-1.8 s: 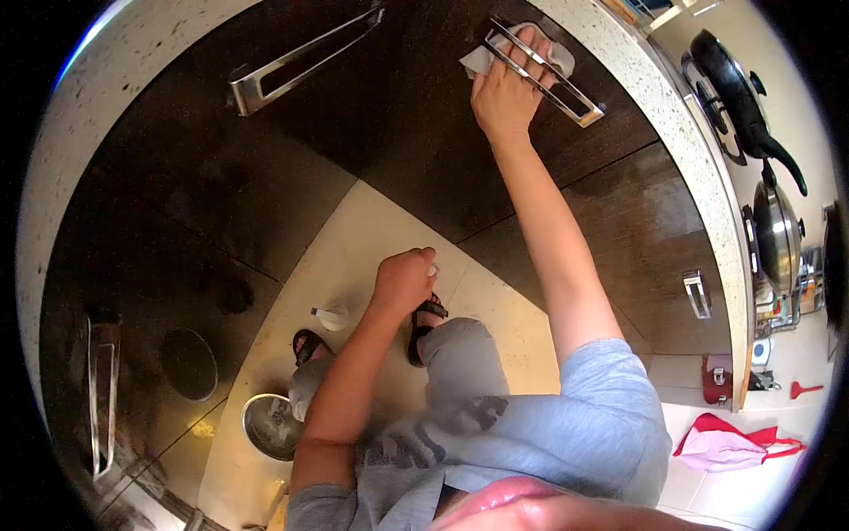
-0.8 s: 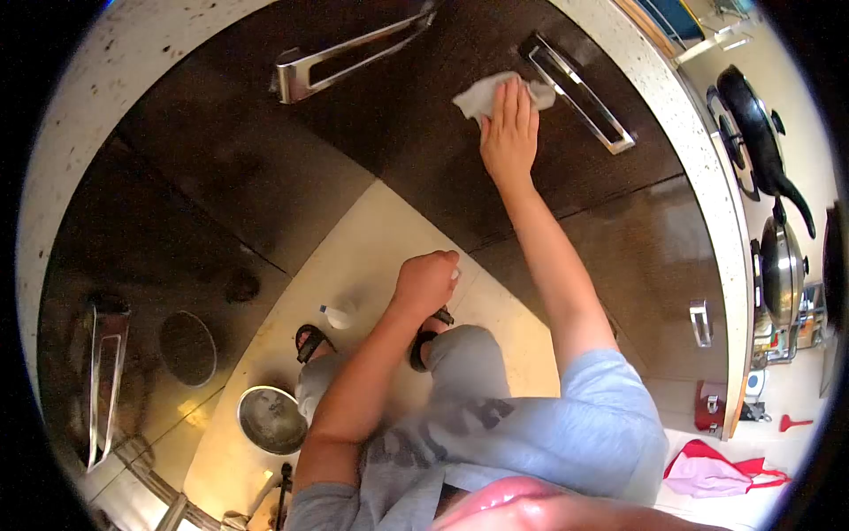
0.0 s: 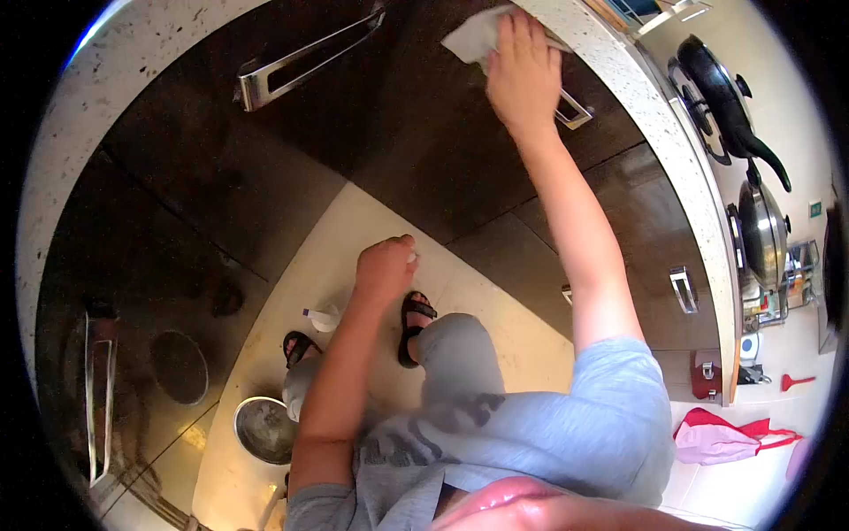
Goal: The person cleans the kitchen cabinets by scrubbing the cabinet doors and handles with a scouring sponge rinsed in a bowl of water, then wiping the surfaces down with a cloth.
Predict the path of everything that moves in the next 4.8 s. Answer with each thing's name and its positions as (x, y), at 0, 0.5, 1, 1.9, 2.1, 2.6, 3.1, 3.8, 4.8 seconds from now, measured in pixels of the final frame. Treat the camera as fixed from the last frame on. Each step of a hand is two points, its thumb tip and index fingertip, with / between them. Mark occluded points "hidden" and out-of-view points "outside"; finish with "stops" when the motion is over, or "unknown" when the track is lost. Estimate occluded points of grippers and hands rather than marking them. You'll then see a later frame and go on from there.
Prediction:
white cleaning wipe: (494, 35) (605, 134) (593, 127) (411, 49) outside (423, 34) (411, 136) (414, 106) (537, 157)
small crumpled white wipe: (411, 256) (407, 266) (420, 267) (416, 265) (420, 269) (426, 273) hidden hidden hidden
left hand: (413, 259)/(406, 249) (412, 269)/(405, 255) (423, 270)/(415, 259) (411, 266)/(408, 260) (418, 271)/(411, 263) (421, 278)/(415, 269) (422, 285)/(415, 279) (424, 276)/(418, 270) (428, 284)/(421, 275)
right hand: (493, 53)/(507, 18) (583, 141)/(608, 118) (574, 133)/(604, 112) (408, 67)/(409, 33) (417, 18)/outside (407, 42)/(418, 9) (425, 151)/(404, 127) (424, 123)/(409, 98) (527, 169)/(527, 143)

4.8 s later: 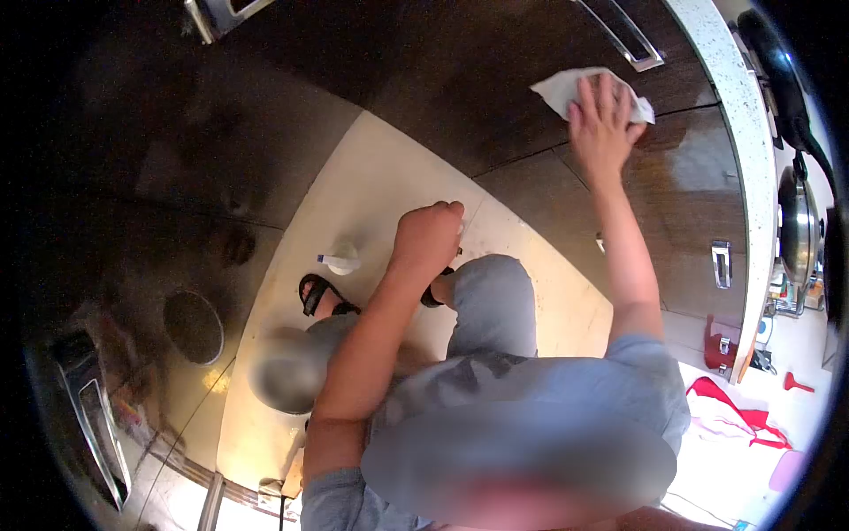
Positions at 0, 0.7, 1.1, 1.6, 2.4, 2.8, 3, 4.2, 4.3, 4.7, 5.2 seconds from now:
white cleaning wipe: (590, 94) (538, 61) (553, 86) (560, 95) (658, 94) (548, 125) (487, 153) (390, 111) (415, 134) (393, 83) (432, 154)
small crumpled white wipe: hidden (456, 221) (453, 217) (446, 215) (459, 220) (459, 242) hidden hidden hidden hidden hidden
left hand: (458, 230)/(450, 219) (456, 223)/(446, 212) (452, 222)/(444, 209) (443, 219)/(435, 208) (457, 222)/(452, 211) (449, 242)/(446, 232) (441, 239)/(432, 231) (425, 298)/(430, 265) (418, 301)/(425, 267) (407, 296)/(420, 258) (414, 300)/(423, 262)
right hand: (577, 106)/(580, 77) (534, 86)/(539, 52) (551, 111)/(552, 77) (550, 117)/(554, 81) (626, 103)/(653, 80) (538, 137)/(541, 110) (495, 170)/(477, 146) (405, 126)/(382, 111) (424, 151)/(405, 135) (395, 98)/(384, 74) (434, 167)/(419, 155)

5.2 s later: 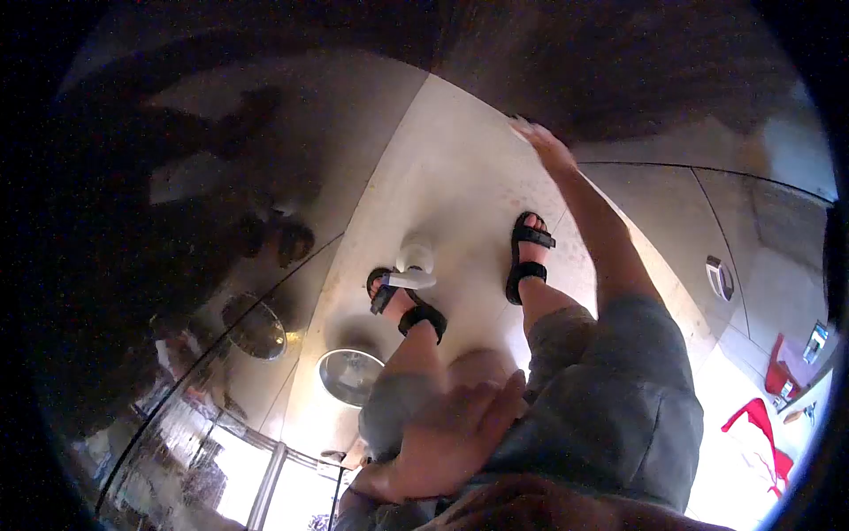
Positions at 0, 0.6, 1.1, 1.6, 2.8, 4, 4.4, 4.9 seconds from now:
white cleaning wipe: (523, 125) (558, 126) (557, 133) (523, 151) (576, 153) (525, 123) (515, 117) (509, 117)
left hand: (498, 414)/(518, 374) (514, 420)/(535, 378) (509, 420)/(529, 381) (518, 414)/(542, 374) (525, 412)/(551, 373) (531, 430)/(549, 391) (509, 420)/(545, 384) (504, 417)/(545, 378)
right hand: (526, 141)/(507, 127) (571, 146)/(552, 118) (557, 147)/(543, 121) (534, 156)/(523, 145) (582, 153)/(582, 150) (523, 118)/(522, 117) (525, 116)/(529, 112) (523, 111)/(523, 110)

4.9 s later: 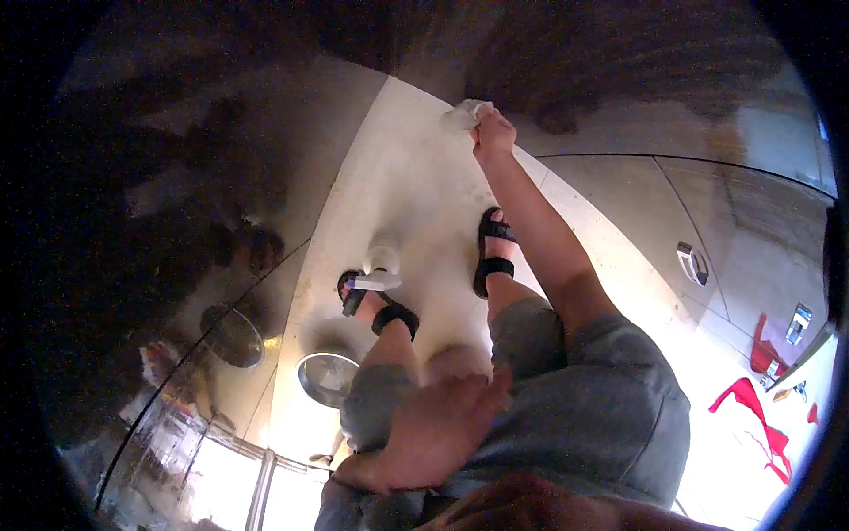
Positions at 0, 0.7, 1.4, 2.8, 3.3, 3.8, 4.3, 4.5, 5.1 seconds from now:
white cleaning wipe: (468, 115) (473, 111) (456, 93) (607, 18) outside (589, 329) (489, 278) (447, 179) hidden
small crumpled white wipe: hidden hidden hidden hidden hidden (503, 374) (480, 332) (431, 361) (413, 312)
left hand: (466, 412)/(503, 372) (469, 412)/(489, 366) (469, 406)/(491, 360) (518, 324)/(509, 315) (513, 312)/(512, 302) (576, 332)/(577, 309) (508, 300)/(501, 265) (423, 335)/(396, 298) (418, 287)/(411, 264)
right hand: (482, 109)/(482, 109) (473, 109)/(474, 107) (463, 90)/(461, 89) (643, 16)/outside outside (685, 254)/(638, 238) (541, 244)/(489, 238) (553, 146)/(477, 104) unknown

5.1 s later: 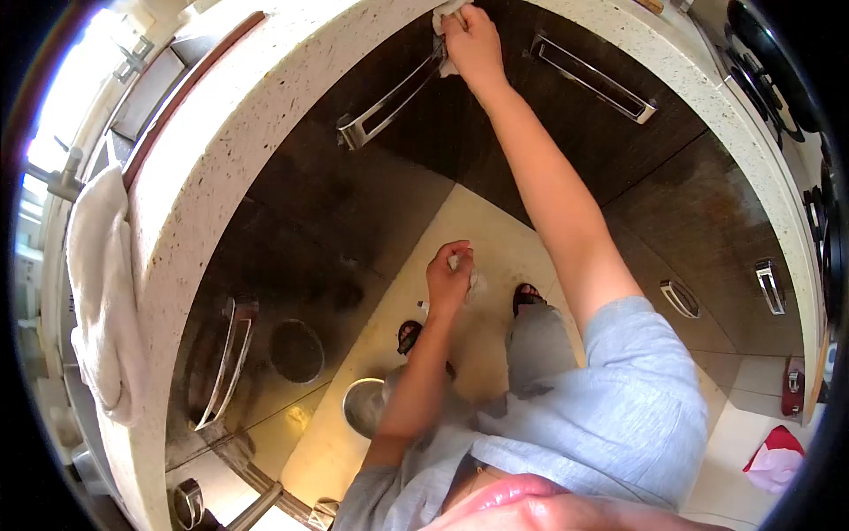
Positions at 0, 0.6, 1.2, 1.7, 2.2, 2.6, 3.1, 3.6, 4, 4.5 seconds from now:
white cleaning wipe: (448, 29) (423, 51) (344, 94) (310, 141) (306, 173) (360, 113) (345, 157) (361, 154) (383, 161) (394, 152)
small crumpled white wipe: (466, 272) (483, 266) (488, 258) hidden hidden hidden hidden hidden hidden hidden
left hand: (470, 254)/(467, 246) (489, 250)/(487, 243) (496, 257)/(493, 246) (502, 264)/(486, 243) (511, 278)/(504, 262) (514, 282)/(508, 263) (507, 293)/(505, 282) (505, 293)/(502, 281) (511, 292)/(508, 281) (527, 289)/(521, 279)
right hand: (438, 21)/(442, 24) (410, 49)/(412, 52) (357, 107)/(357, 108) (310, 155)/(308, 143) (317, 196)/(301, 184) (343, 170)/(338, 130) (339, 124)/(342, 118) (347, 127)/(349, 117) (345, 117)/(355, 106) (345, 122)/(355, 114)

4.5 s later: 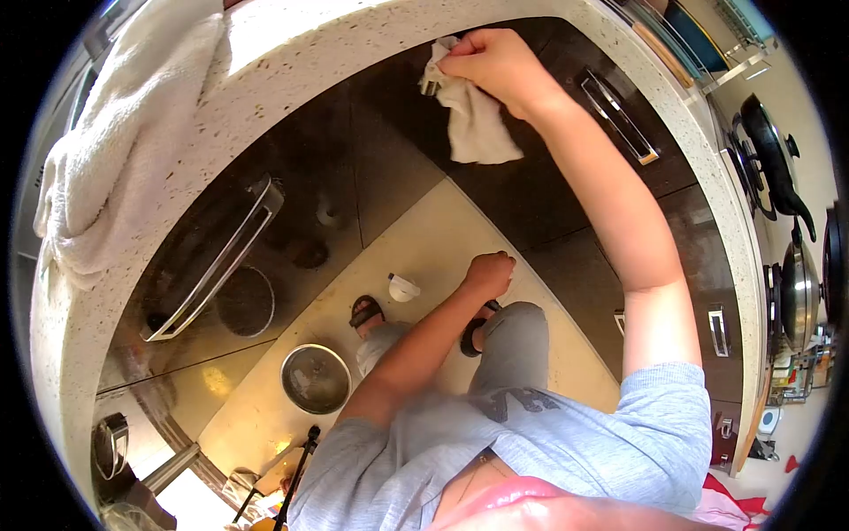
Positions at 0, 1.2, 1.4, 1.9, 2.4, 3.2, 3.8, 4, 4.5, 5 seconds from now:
white cleaning wipe: (470, 109) (467, 86) (446, 75) (463, 90) (518, 69) (510, 85) (483, 94) (485, 89) (495, 69) (462, 91)
left hand: (508, 280)/(504, 270) (502, 279)/(502, 269) (500, 280)/(500, 270) (497, 281)/(496, 270) (500, 279)/(500, 268) (489, 278)/(488, 265) (490, 284)/(487, 271) (488, 281)/(485, 268) (489, 289)/(487, 282) (491, 292)/(490, 287)
right hand: (441, 67)/(448, 65) (462, 59)/(458, 55) (439, 66)/(438, 61) (453, 68)/(453, 60) (517, 42)/(512, 36) (504, 103)/(516, 73) (452, 125)/(459, 97) (434, 124)/(440, 101) (456, 83)/(475, 62) (422, 137)/(436, 101)

